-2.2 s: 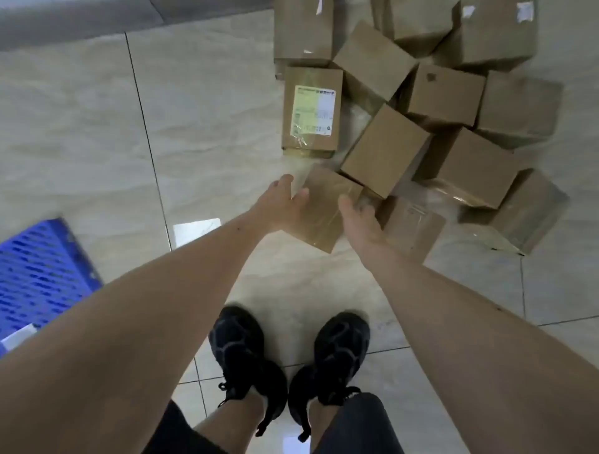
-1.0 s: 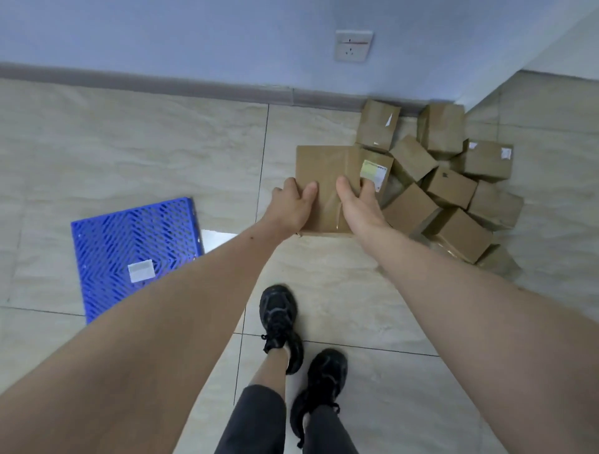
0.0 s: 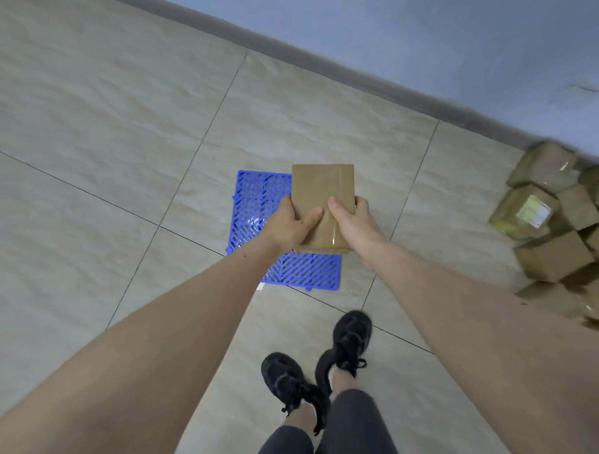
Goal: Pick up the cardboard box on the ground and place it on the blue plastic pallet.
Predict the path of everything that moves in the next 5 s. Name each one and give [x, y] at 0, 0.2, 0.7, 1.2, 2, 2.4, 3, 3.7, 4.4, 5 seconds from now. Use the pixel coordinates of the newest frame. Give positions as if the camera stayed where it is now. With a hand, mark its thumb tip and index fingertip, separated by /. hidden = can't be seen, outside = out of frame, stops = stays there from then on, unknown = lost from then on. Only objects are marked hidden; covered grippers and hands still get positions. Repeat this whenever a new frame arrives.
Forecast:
cardboard box with glossy tape: [323, 207] [295, 192] [253, 180] [253, 190] stops
cardboard box with pale wide tape: [548, 298] [548, 298] [548, 298] [548, 298] [548, 298] [548, 298] [548, 298] [548, 298] [548, 298] [543, 311]
left hand: [322, 209]/[301, 203] [294, 193]/[276, 192] [252, 187]/[242, 181] [252, 200]/[245, 193] [243, 174]/[222, 165] [302, 133]/[290, 114] [515, 223]/[497, 193] outside [567, 300]/[548, 287] [552, 303]/[527, 296]
right hand: [332, 197]/[345, 197] [300, 183]/[315, 185] [254, 176]/[269, 184] [252, 185]/[265, 190] [275, 178]/[291, 181] [329, 172]/[350, 177] [562, 290]/[581, 296] outside [598, 325]/[595, 330] [565, 312]/[551, 319]

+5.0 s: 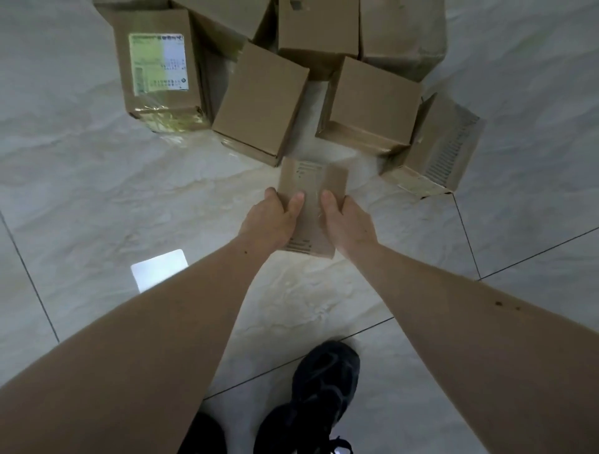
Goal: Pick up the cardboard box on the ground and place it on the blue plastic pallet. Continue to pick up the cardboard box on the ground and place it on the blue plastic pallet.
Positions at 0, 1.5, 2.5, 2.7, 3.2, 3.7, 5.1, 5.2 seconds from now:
cardboard box with pale wide tape: [312, 206] hidden outside outside outside outside stops

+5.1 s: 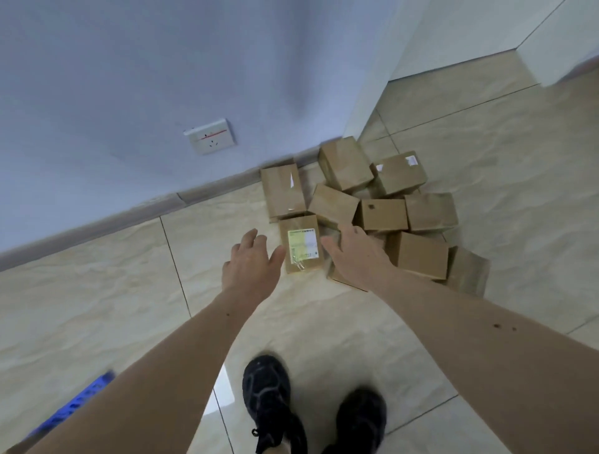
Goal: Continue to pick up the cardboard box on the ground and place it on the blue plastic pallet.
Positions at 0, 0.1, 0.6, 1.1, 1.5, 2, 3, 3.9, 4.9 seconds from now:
cardboard box with yellow-white label: [301, 243] [301, 243] [302, 244] [299, 246] [279, 249] [215, 309] outside [59, 447] [64, 441]
left hand: [281, 244]/[264, 237] [283, 239]/[266, 234] [288, 238]/[274, 248] [286, 236]/[280, 252] [260, 237]/[255, 260] [177, 315]/[186, 337] outside outside [263, 393]/[241, 380]
right hand: [323, 233]/[335, 240] [316, 226]/[333, 232] [308, 230]/[321, 234] [303, 229]/[308, 246] [279, 222]/[287, 247] [194, 301]/[223, 312] outside [70, 441]/[106, 420] [356, 383]/[374, 362]

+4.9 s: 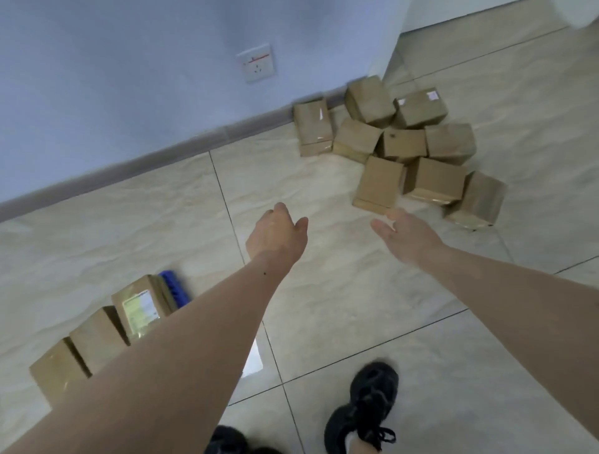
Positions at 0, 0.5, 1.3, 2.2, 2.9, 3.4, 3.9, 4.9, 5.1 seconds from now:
plain brown cardboard box: [379, 184] [379, 184] [380, 182] [374, 143] [268, 217] [104, 402] outside [94, 434] outside
left hand: [301, 214]/[284, 213] [379, 153]/[358, 155] [370, 166]/[355, 168] [362, 132]/[348, 155] [247, 216]/[250, 245] [77, 410]/[93, 412] outside [92, 437]/[76, 437] [55, 449]/[38, 448]
right hand: [372, 216]/[388, 217] [442, 158]/[450, 166] [388, 174]/[401, 180] [382, 123]/[387, 145] [266, 194]/[291, 204] [98, 376]/[147, 361] [52, 429]/[97, 408] [99, 412]/[132, 391] [88, 421]/[118, 407]

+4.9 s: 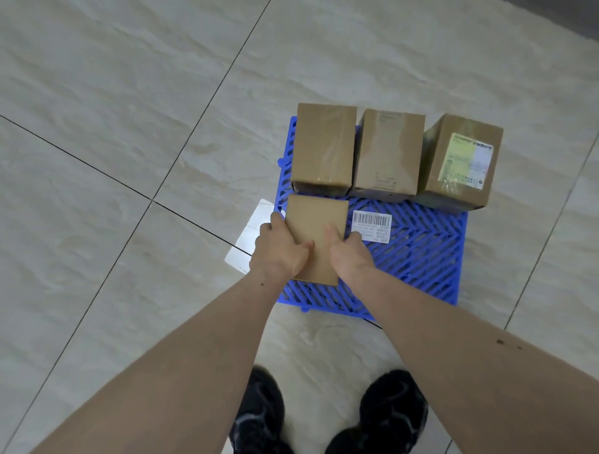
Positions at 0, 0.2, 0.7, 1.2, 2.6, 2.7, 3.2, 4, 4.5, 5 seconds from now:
left hand: [312, 240]/[282, 221] [306, 219]/[277, 197] outside/[580, 124] outside outside outside outside outside unknown
right hand: [332, 223]/[351, 232] [355, 225]/[363, 240] outside outside outside outside outside outside unknown

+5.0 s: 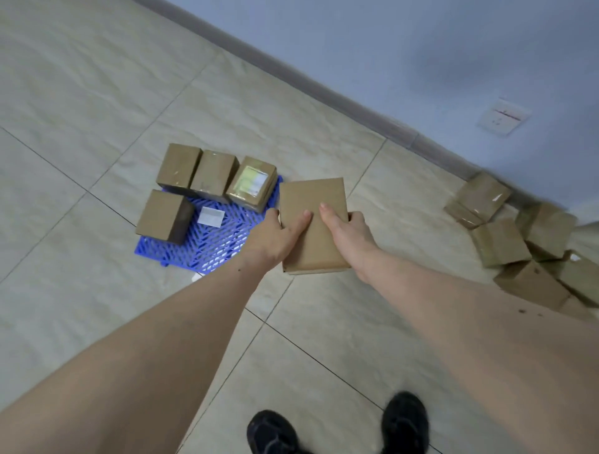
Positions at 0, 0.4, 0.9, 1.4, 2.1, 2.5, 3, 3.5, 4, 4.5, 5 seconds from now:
plain brown cardboard box: [315, 226] [243, 192] [204, 203] [199, 221] [190, 208] [190, 208] [190, 208] hidden hidden hidden hidden
left hand: [308, 209]/[287, 214] [230, 173]/[214, 183] [194, 183]/[174, 195] [197, 213]/[175, 202] [188, 208]/[172, 195] [211, 183]/[201, 177] [355, 203]/[339, 191] [552, 283]/[520, 263] outside outside/[582, 345] [562, 386]/[537, 373]
right hand: [323, 200]/[337, 218] [247, 167]/[269, 185] [207, 185]/[232, 201] [203, 209]/[225, 220] [213, 210]/[238, 220] [261, 199]/[280, 215] [393, 231]/[398, 251] [584, 337]/[568, 352] outside outside [571, 396]/[548, 405]

